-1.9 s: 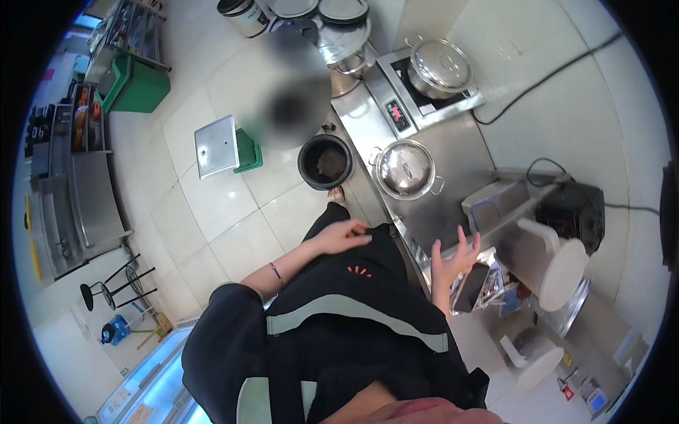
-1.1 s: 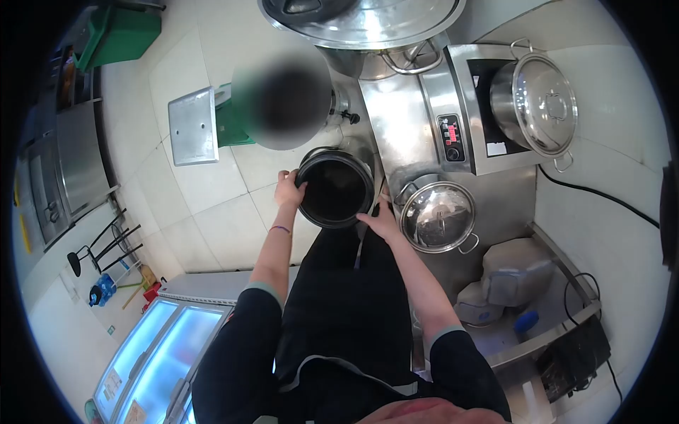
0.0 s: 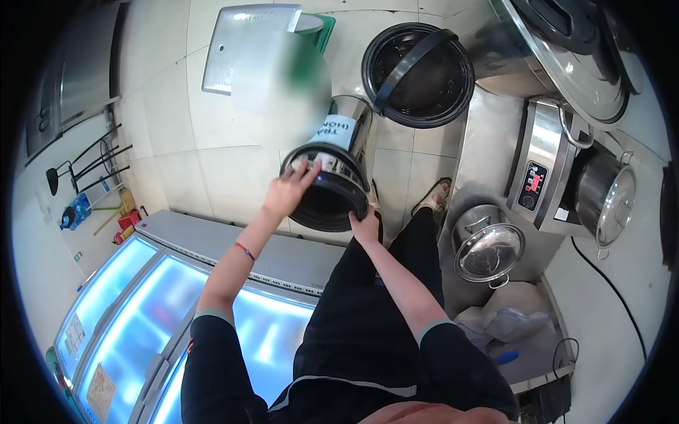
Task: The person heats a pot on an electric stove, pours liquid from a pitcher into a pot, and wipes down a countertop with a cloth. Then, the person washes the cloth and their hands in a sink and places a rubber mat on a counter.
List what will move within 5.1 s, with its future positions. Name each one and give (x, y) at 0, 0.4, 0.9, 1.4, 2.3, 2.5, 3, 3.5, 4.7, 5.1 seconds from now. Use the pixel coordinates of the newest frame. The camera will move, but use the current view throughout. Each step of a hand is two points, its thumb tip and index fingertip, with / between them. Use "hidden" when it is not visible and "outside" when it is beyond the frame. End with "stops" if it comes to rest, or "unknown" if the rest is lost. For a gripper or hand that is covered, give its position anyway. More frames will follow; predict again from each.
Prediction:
steel insulated tea urn with black rim: (329, 175) (304, 124) stops
large domed steel pot lid: (616, 206) (616, 206) (616, 206) (616, 206) (619, 208) (628, 236) (637, 103) (607, 62) (597, 40) (597, 40)
left hand: (300, 182)/(318, 163) (277, 149)/(252, 139) (293, 171)/(274, 171) (410, 235)/(406, 239) (593, 267)/(584, 269) (563, 271)/(551, 274) (479, 267)/(464, 270) (473, 251)/(464, 254) (645, 192)/(640, 185) (633, 151)/(626, 145)
right hand: (352, 212)/(364, 205) (334, 144)/(344, 157) (506, 191)/(525, 197) (514, 176)/(529, 184) (632, 228)/(630, 230) (637, 255)/(636, 256) unknown

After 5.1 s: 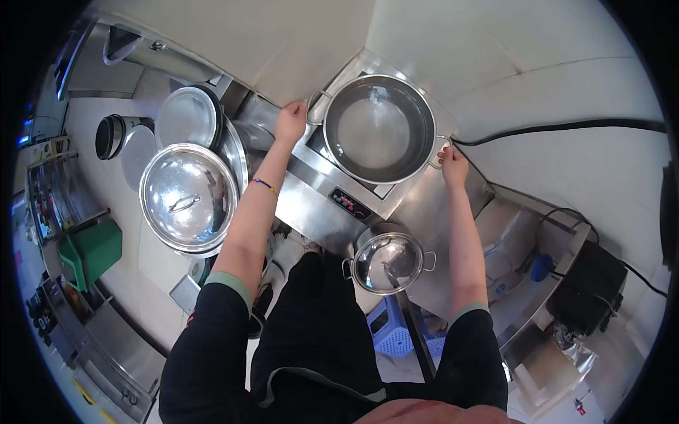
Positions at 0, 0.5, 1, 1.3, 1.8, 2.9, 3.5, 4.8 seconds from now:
large steel two-handled pot: (379, 129) (375, 132) (368, 173) (340, 246) (288, 341) (267, 346) (268, 344) (262, 345)
left hand: (305, 104)/(305, 108) (303, 127)/(307, 124) (284, 183)/(291, 184) (258, 268)/(266, 268) (251, 368)/(257, 367) (263, 373)/(266, 371) stops
right hand: (447, 147)/(442, 151) (449, 138)/(442, 144) (455, 163)/(453, 170) (442, 218)/(441, 227) (329, 314)/(339, 316) (250, 319)/(263, 321) (247, 317)/(259, 320) (230, 319)/(240, 323)

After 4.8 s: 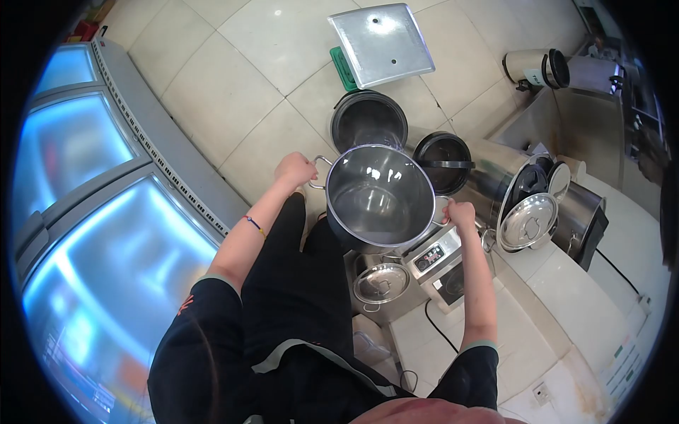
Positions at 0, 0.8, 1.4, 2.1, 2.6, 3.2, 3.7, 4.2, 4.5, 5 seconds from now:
large steel two-handled pot: (380, 198) (384, 193) (386, 191) (389, 186) (387, 171) (385, 134) (407, 33) (400, 34) stops
left hand: (310, 165)/(312, 174) (309, 159)/(309, 168) (313, 160)/(311, 163) (312, 154)/(312, 157) (309, 141)/(308, 144) (305, 131)/(306, 139) outside outside (404, 153)/(402, 154) (401, 267)/(397, 261)
right hand: (449, 200)/(445, 213) (455, 186)/(452, 195) (459, 175)/(454, 182) (457, 150)/(454, 156) (453, 120)/(450, 122) (451, 93)/(455, 104) (472, 59)/(465, 62) (465, 76)/(464, 74) (425, 265)/(422, 261) (375, 316)/(373, 315)

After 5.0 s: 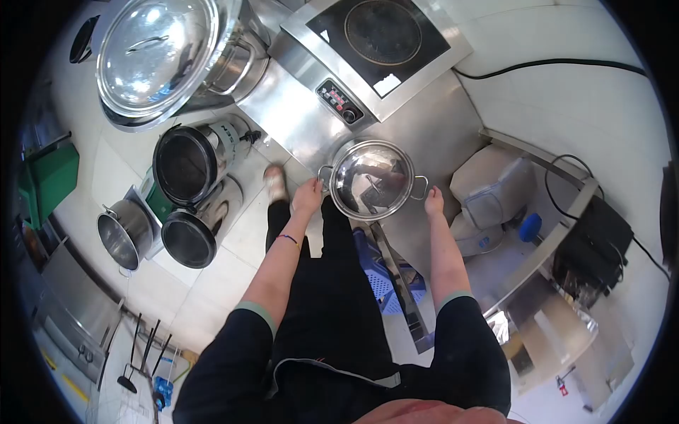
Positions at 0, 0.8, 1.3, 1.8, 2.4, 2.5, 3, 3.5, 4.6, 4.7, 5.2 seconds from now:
small steel pot with lid: (371, 180) (399, 184) (407, 56) (402, 16) (398, 20) stops
left hand: (321, 181)/(318, 181) (330, 158)/(327, 170) (337, 4)/(326, 14) outside (322, 138)/(333, 110) (326, 133)/(337, 105) (332, 134)/(337, 106) (351, 112)/(344, 125) (355, 119)/(343, 118) (354, 121)/(343, 116) (356, 114)/(343, 123)
right hand: (432, 187)/(434, 185) (467, 198)/(459, 200) (483, 94)/(476, 94) (472, 59)/(471, 60) (440, 134)/(456, 141) (429, 151)/(444, 157) (424, 155)/(435, 153) (409, 164)/(413, 159) (415, 176)/(413, 173) (414, 178)/(413, 174) (412, 182)/(411, 178)

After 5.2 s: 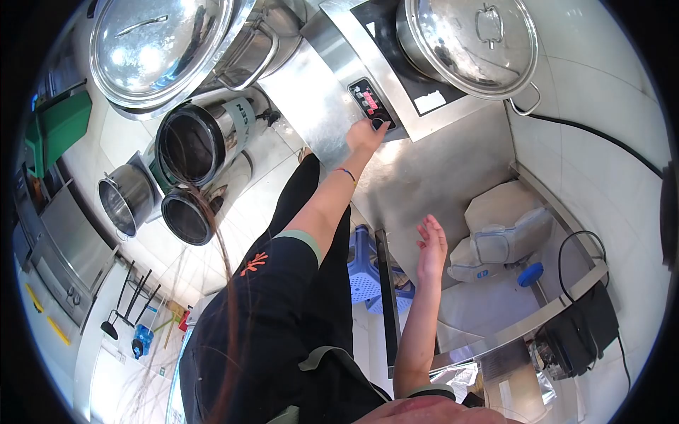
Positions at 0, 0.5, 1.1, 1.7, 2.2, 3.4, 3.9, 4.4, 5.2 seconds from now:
left hand: (388, 126)/(372, 131) (385, 121)/(373, 133) (375, 129)/(377, 117) (275, 238)/(274, 232) (216, 318)/(219, 316) (83, 329)/(82, 326) (47, 231)/(50, 228) (39, 168)/(43, 167) unknown
right hand: (430, 224)/(430, 216) (430, 224)/(429, 216) (427, 225)/(426, 217) (392, 259)/(396, 241) (287, 304)/(291, 290) (96, 351)/(92, 350) (53, 271)/(53, 269) unknown

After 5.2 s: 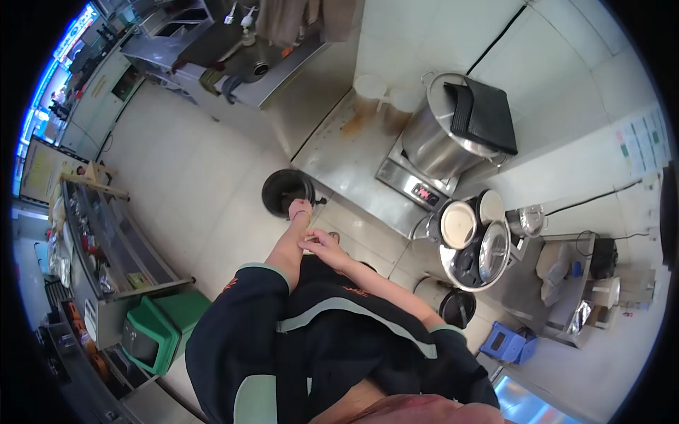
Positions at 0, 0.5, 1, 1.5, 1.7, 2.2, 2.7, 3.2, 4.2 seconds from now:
translucent plastic pitcher: (368, 95) (368, 95) (368, 95) (363, 97) (359, 106) (356, 117) (353, 149) (349, 154) (348, 152)
round white plastic pitcher lid: (369, 86) (369, 86) (369, 86) (364, 94) (359, 102) (356, 113) (353, 141) (349, 138) (393, 196)
left hand: (306, 201)/(305, 203) (344, 126)/(340, 131) (361, 76)/(362, 73) (348, 88)/(349, 85) (347, 107)/(346, 103) (351, 121)/(349, 119) (343, 147)/(342, 145) (338, 150)/(336, 150) (339, 146)/(333, 152)
right hand: (300, 242)/(302, 232) (365, 150)/(360, 155) (371, 182)/(367, 184) (360, 174)/(357, 176) (358, 148)/(355, 152) (370, 121)/(369, 124) (361, 119)/(367, 121) (357, 126)/(367, 125) (403, 185)/(408, 189)

